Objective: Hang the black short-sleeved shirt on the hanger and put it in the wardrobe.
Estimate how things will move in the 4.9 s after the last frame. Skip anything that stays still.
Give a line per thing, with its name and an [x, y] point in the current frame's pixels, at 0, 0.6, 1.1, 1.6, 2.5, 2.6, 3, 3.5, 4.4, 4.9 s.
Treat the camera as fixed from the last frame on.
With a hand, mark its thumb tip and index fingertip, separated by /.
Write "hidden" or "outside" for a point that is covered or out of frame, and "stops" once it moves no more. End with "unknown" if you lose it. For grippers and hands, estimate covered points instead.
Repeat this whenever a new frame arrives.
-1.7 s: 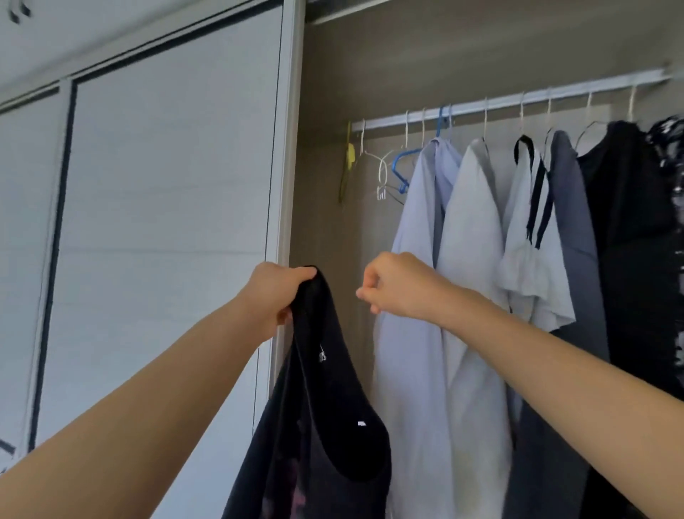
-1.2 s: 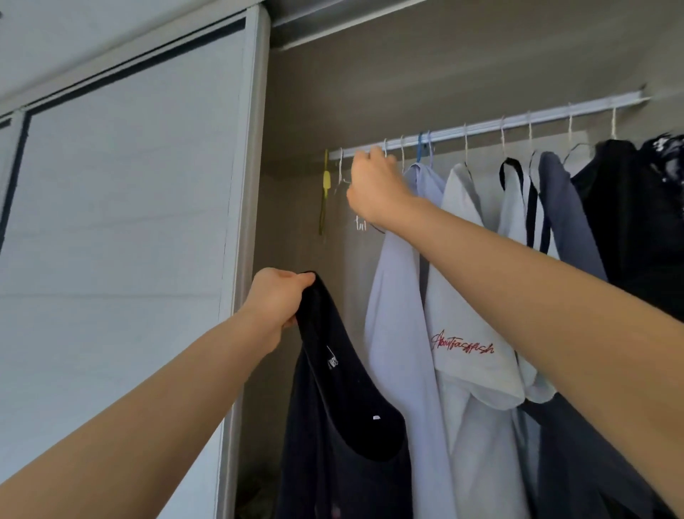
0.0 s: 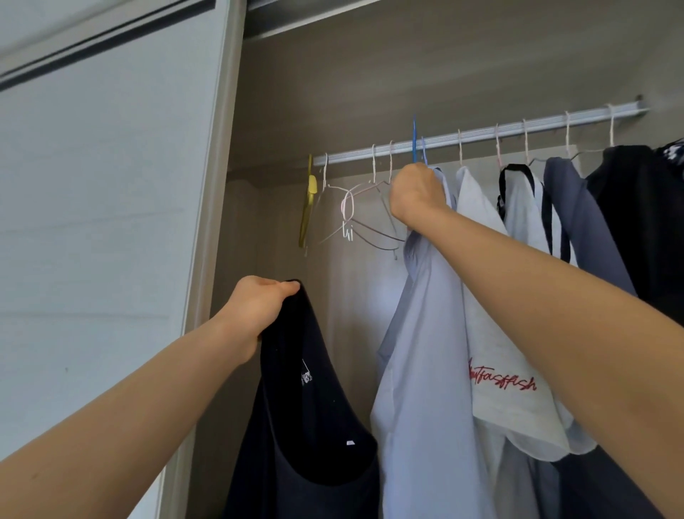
black short-sleeved shirt: [308, 428] outside outside outside outside outside outside outside outside outside
blue hanger: [414, 177] [429, 165] outside outside outside outside outside outside outside outside
left hand: [300, 283]/[301, 294] [302, 292]/[301, 307] [311, 340]/[311, 371] [304, 391]/[277, 433] [207, 428]/[181, 454] [225, 427]/[195, 457] [341, 420]/[319, 468] [412, 396]/[405, 405] [407, 464]/[395, 461] [364, 466]/[374, 485]
right hand: [406, 188]/[411, 182] [403, 201]/[404, 198] [533, 228]/[523, 252] outside outside outside outside outside outside outside

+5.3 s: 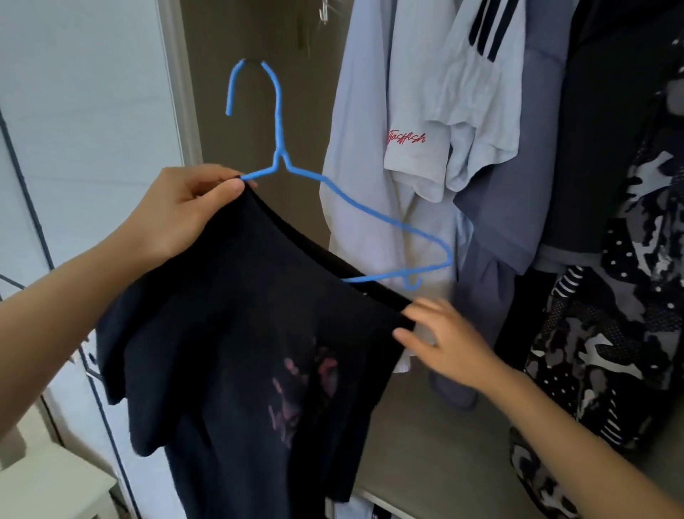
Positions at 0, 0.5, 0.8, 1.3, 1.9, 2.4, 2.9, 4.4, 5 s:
black short-sleeved shirt: [251, 358] [271, 372] [293, 381] [296, 384] [310, 389] [314, 390] [305, 390] [402, 231] [242, 144]
blue hanger: [284, 214] [280, 241] [315, 244] [283, 239] [349, 239] [365, 232] [333, 248] [352, 50] outside
left hand: [240, 179]/[259, 189] [239, 225]/[257, 233] [271, 226]/[282, 222] [232, 199]/[250, 215] [226, 230]/[241, 237] [218, 258]/[226, 262] [272, 246]/[276, 234] [301, 56]/[307, 62] outside/[283, 32]
right hand: [393, 329]/[398, 327] [430, 274]/[433, 281] [350, 251]/[346, 251] [395, 246]/[425, 268] [403, 228]/[397, 251] [421, 231]/[407, 236] [390, 248]/[378, 256] outside outside

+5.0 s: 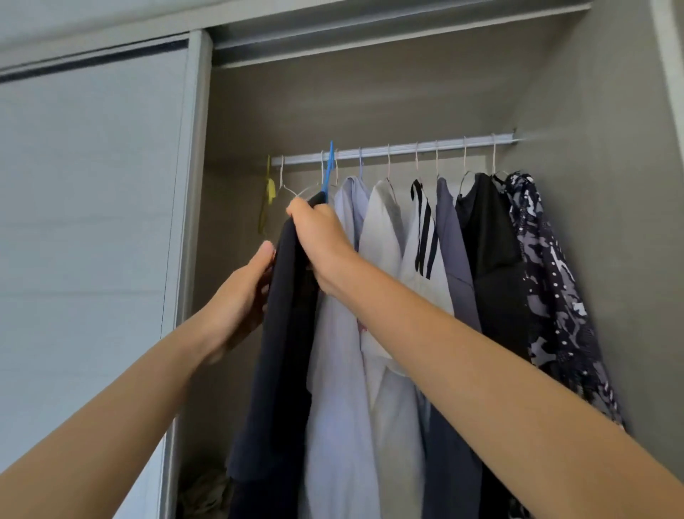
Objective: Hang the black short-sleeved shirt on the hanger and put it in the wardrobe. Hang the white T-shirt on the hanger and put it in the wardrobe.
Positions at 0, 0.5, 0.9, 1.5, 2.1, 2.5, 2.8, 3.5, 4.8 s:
black short-sleeved shirt: [280, 358] [301, 304] [308, 288] [311, 294] [304, 313] [292, 327] [307, 275] [307, 275] hidden
blue hanger: [326, 195] [333, 174] [343, 166] [335, 172] [337, 172] [337, 172] [337, 172] hidden hidden
left hand: [282, 241]/[309, 272] [278, 282]/[295, 255] [289, 262]/[297, 248] [294, 273]/[304, 263] [292, 280]/[292, 265] [277, 304]/[280, 288] [254, 338]/[253, 318] outside unknown
right hand: [285, 206]/[284, 222] [291, 189]/[293, 197] [303, 185]/[306, 187] [306, 197]/[301, 200] [297, 224]/[300, 209] [281, 267]/[290, 249] [277, 316]/[285, 294] outside unknown

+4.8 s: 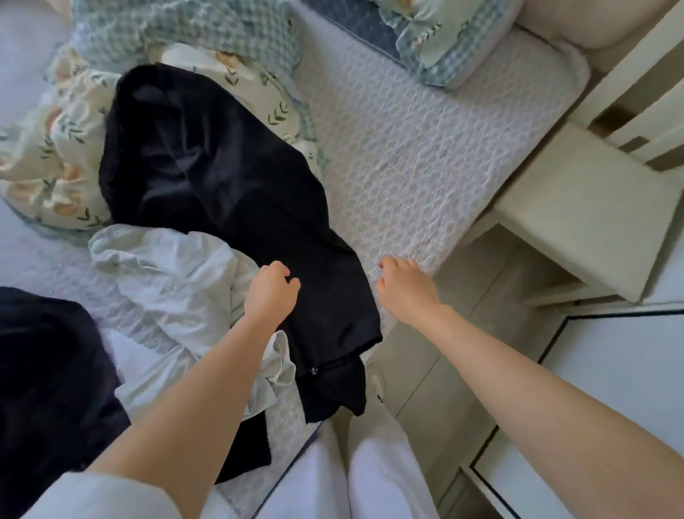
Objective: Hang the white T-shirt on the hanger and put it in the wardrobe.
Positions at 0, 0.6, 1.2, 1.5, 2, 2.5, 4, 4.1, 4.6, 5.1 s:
black drawstring pants: [251, 209] [251, 209] [258, 201] [263, 208] [268, 246] [249, 272] [251, 359] [244, 363] [233, 389] [223, 375]
left hand: [292, 276]/[283, 269] [243, 219]/[208, 222] [239, 201]/[207, 207] [273, 211]/[263, 184] [318, 285]/[326, 255] [222, 269]/[236, 270] [195, 386]/[208, 357] [182, 376]/[190, 345] [143, 415]/[148, 386] [49, 478]/[85, 422]
right hand: [382, 274]/[383, 264] [313, 225]/[336, 214] [301, 215]/[326, 207] [309, 211]/[313, 218] [288, 238]/[289, 232] [266, 252]/[246, 240] [211, 315]/[236, 272] [172, 335]/[209, 287] [183, 364]/[166, 344] [252, 357]/[226, 317]

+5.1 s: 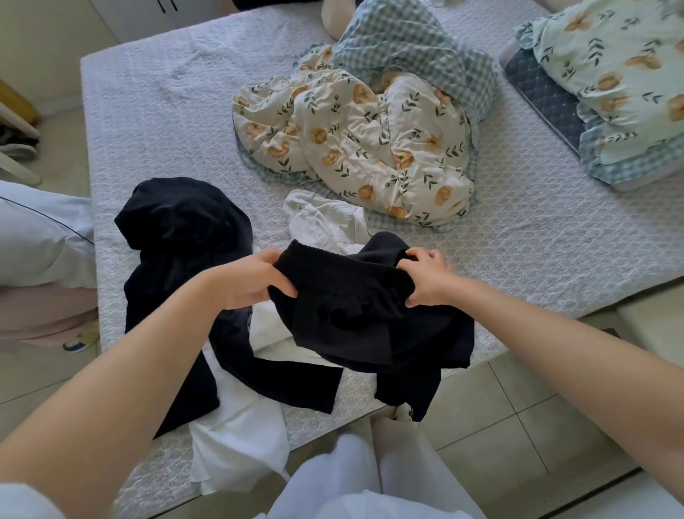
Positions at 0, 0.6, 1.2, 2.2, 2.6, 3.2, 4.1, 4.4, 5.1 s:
black drawstring pants: [369, 310] [350, 300] [368, 307] [383, 281] stops
white printed T-shirt: [237, 423] [237, 423] [237, 423] [237, 423] [238, 419] [215, 389] [235, 359] [281, 334] [377, 395]
left hand: [294, 299]/[317, 280] [224, 256]/[238, 213] [269, 260]/[280, 241] [213, 421]/[210, 425] [223, 434]/[195, 439] [221, 414]/[208, 416] [174, 305]/[185, 292] [271, 313]/[277, 275] [355, 342]/[378, 369]
right hand: [407, 305]/[395, 269] [396, 264]/[416, 259] [422, 239]/[445, 228] [278, 359]/[279, 361] [265, 402]/[269, 399] [231, 365]/[242, 378] [276, 389]/[261, 369] [357, 345]/[355, 334] [479, 379]/[489, 410]

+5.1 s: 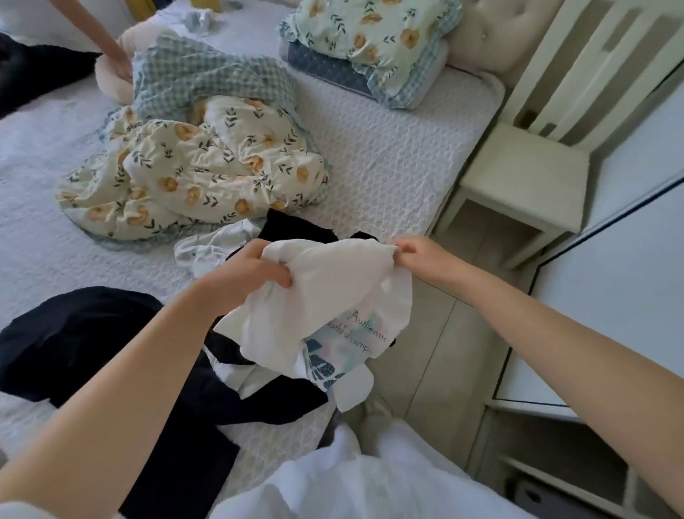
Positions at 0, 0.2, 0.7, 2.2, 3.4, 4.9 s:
white printed T-shirt: [326, 305] [341, 307] [505, 387] outside hidden hidden
left hand: [289, 283]/[307, 275] [310, 285]/[327, 278] [605, 326]/[562, 335] outside unknown
right hand: [381, 255]/[400, 270] [421, 256]/[429, 279] [592, 304]/[586, 305] unknown

